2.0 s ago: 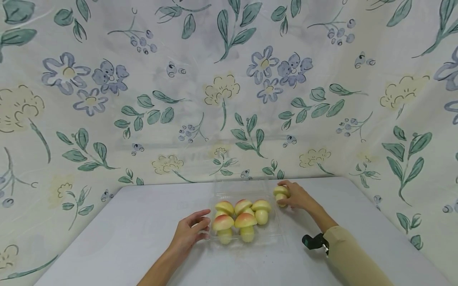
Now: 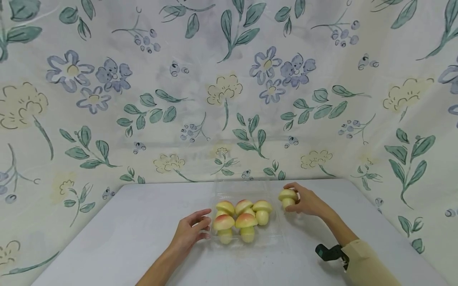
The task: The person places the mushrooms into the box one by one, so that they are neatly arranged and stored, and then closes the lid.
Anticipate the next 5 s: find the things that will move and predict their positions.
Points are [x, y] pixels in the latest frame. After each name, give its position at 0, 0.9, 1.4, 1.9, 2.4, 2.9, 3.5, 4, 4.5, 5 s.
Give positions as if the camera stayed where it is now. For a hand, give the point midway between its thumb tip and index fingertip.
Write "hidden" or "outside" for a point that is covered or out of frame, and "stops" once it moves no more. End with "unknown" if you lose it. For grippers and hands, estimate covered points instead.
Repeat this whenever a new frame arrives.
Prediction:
yellow toy mushroom with red-tinged cap: [288, 199] [283, 195] [280, 196] [277, 198] [274, 201] [269, 207] [265, 214] [265, 214] [265, 217] [267, 226]
right hand: [272, 198] [268, 195] [265, 196] [262, 198] [259, 201] [255, 207] [250, 213] [250, 213] [252, 211] [256, 209]

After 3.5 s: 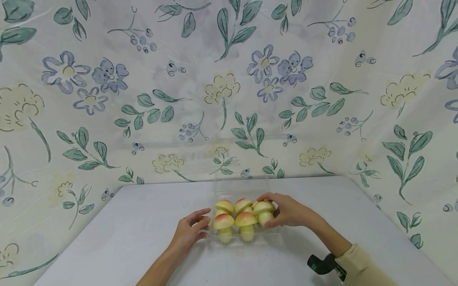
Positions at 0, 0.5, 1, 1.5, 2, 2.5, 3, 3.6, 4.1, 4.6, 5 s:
yellow toy mushroom with red-tinged cap: [264, 212] [264, 213] [265, 216] [266, 223] stops
right hand: [249, 212] [249, 212] [251, 210] [255, 208] [256, 205] [258, 203] [261, 198] [261, 192] [260, 188] [259, 187] [258, 185]

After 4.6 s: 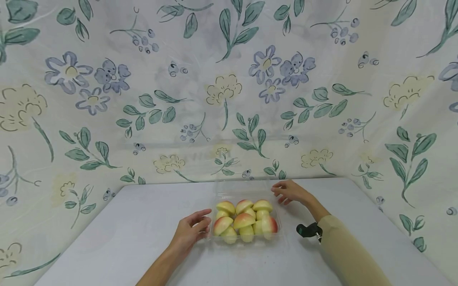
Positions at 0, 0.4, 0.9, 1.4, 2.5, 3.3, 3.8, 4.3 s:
left hand: [200, 213] [200, 213] [201, 213] [200, 213] [196, 212] [194, 208] stops
right hand: [260, 188] [260, 186] [259, 185] [259, 182] [260, 170] [265, 181] [265, 193] [265, 202]

